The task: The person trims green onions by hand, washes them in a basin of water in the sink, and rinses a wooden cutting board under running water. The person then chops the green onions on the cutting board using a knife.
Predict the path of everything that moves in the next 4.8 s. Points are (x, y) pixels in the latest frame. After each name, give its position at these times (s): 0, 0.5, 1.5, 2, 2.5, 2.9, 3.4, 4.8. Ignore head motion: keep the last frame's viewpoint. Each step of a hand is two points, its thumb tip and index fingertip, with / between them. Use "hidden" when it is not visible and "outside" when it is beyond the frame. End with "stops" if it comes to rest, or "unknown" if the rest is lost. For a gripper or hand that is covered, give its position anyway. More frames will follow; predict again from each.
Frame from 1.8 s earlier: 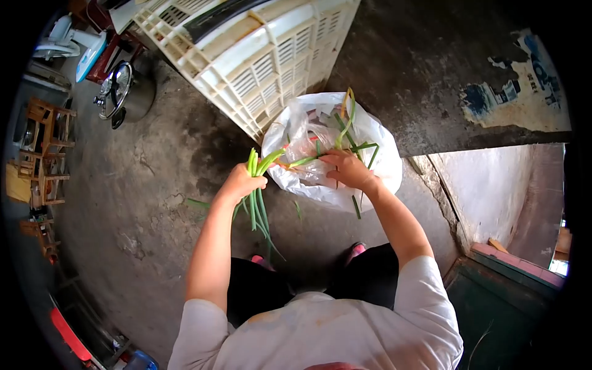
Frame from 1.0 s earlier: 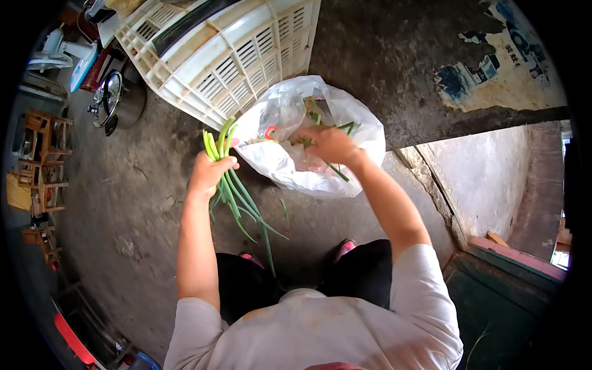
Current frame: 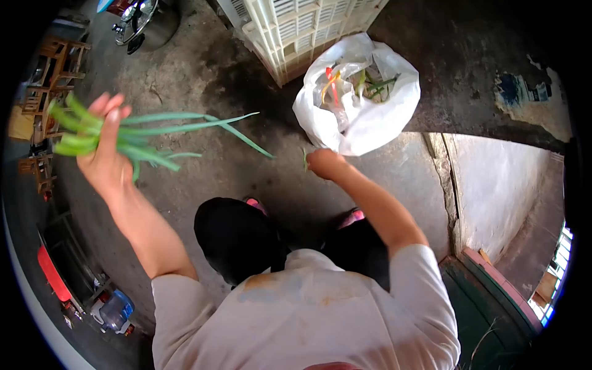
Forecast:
bunch of green onions: (134, 137) (124, 173) hidden hidden hidden hidden hidden hidden
left hand: (114, 111)/(104, 98) (75, 174)/(72, 164) unknown
right hand: (309, 171)/(314, 165) (299, 165)/(303, 161) unknown

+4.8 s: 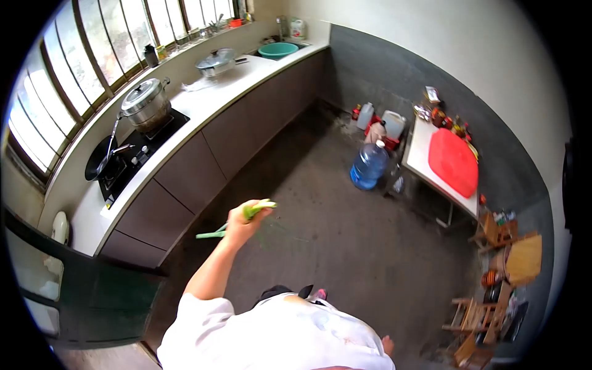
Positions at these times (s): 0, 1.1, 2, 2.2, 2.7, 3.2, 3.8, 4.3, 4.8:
bunch of green onions: (242, 218) (288, 53) (267, 27) (268, 47) (271, 60) (271, 66) (273, 62) (277, 53) (275, 49)
left hand: (269, 210)/(269, 205) (286, 46)/(284, 45) (276, 28)/(277, 28) (281, 48)/(281, 47) (279, 62)/(272, 59) (277, 66)/(272, 65) (282, 60)/(275, 56) (284, 51)/(277, 49) (277, 48)/(276, 49)
right hand: (385, 334)/(382, 336) (393, 151)/(393, 153) (328, 52)/(326, 53) (316, 44)/(315, 45) (281, 59)/(275, 55) (281, 61)/(276, 62) (281, 56)/(278, 57) (283, 48)/(282, 49) (265, 48)/(261, 45)

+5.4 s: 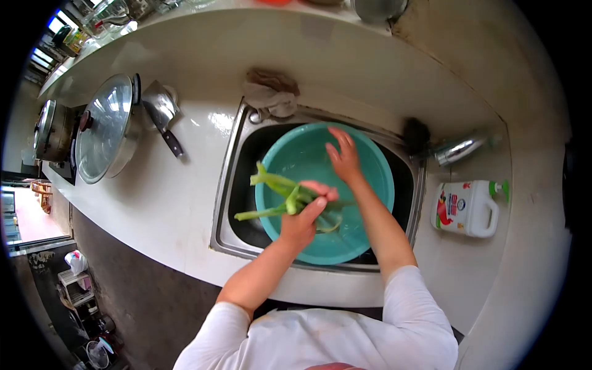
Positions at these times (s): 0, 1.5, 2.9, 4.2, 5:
bunch of green onions: (294, 202) (246, 188) (298, 207) (331, 208) (366, 203)
teal plastic basin: (324, 192) (324, 192) (304, 196) (311, 186) (349, 201)
chrome gooseneck faucet: (460, 148) (460, 148) (460, 148) (460, 148) (446, 125)
left hand: (321, 197)/(318, 188) (232, 185)/(228, 177) (260, 178)/(260, 169) (343, 179)/(342, 150) (383, 199)/(380, 191)
right hand: (325, 147)/(329, 130) (296, 204)/(293, 183) (347, 241)/(344, 227) (347, 243)/(348, 226) (437, 155)/(444, 135)

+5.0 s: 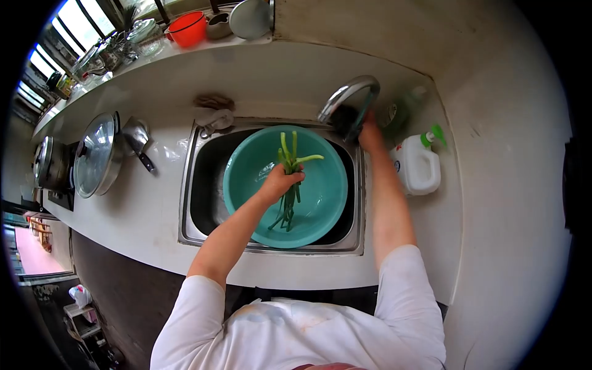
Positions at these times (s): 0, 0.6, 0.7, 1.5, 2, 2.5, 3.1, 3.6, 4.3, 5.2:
bunch of green onions: (290, 180) (295, 175) (295, 175) (301, 173) (297, 177) (292, 174) (290, 166) (300, 178) (298, 171) (291, 192)
left hand: (303, 174)/(302, 169) (309, 171)/(306, 166) (310, 171)/(308, 166) (310, 180)/(309, 151) (306, 174)/(301, 159) (304, 166)/(301, 153) (301, 158)/(296, 151) (312, 169)/(306, 153) (317, 154)/(319, 142) (302, 187)/(302, 183)
right hand: (364, 129)/(368, 109) (367, 138)/(372, 121) (367, 139)/(372, 122) (307, 137)/(300, 143) (310, 130)/(304, 130) (297, 139)/(308, 122) (314, 135)/(308, 128) (311, 132)/(302, 143) (289, 173)/(292, 160) (297, 171)/(290, 166)

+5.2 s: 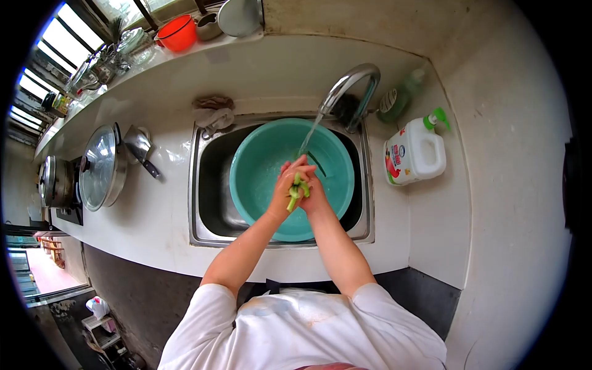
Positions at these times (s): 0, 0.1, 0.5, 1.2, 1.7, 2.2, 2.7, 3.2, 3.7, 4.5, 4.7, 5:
bunch of green onions: (298, 185) (295, 190) (289, 195) (294, 170) (287, 172) (287, 172) (297, 170) (298, 146) (285, 131) (300, 169) (298, 163) (302, 160)
left hand: (308, 180)/(307, 175) (300, 191)/(300, 187) (289, 216)/(286, 217) (305, 151)/(310, 148) (306, 164)/(308, 154) (307, 161)/(305, 153) (315, 161)/(316, 147) (310, 137)/(310, 140) (294, 101)/(293, 105) (317, 167)/(314, 152) (312, 150)/(307, 146) (319, 153)/(319, 144)
right hand: (301, 164)/(294, 159) (296, 156)/(291, 161) (295, 149)/(293, 153) (308, 138)/(302, 129) (305, 139)/(296, 138) (309, 142)/(294, 144) (307, 127)/(303, 131) (291, 166)/(305, 130) (304, 188)/(305, 172) (303, 119)/(301, 139) (317, 114)/(305, 124) (313, 135)/(316, 120)

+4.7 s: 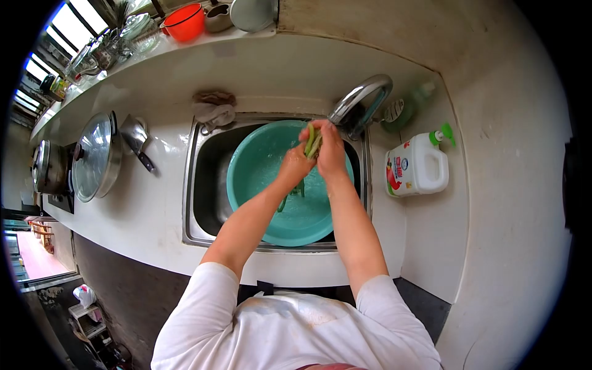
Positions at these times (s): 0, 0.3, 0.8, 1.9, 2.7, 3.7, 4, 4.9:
bunch of green onions: (301, 168) (304, 166) (307, 166) (302, 159) (308, 170) (295, 171) (302, 182) (272, 226)
left hand: (315, 156)/(309, 152) (322, 160)/(322, 150) (322, 167)/(319, 162) (319, 147)/(319, 142) (326, 164)/(322, 160) (317, 176)/(313, 160) (318, 192)/(304, 160) (202, 260)/(203, 246)
right hand: (325, 121)/(312, 130) (319, 143)/(323, 127) (340, 135)/(339, 124) (288, 171)/(289, 169) (383, 128)/(383, 124) (306, 187)/(326, 143) (296, 187)/(295, 174) (274, 211)/(280, 201)

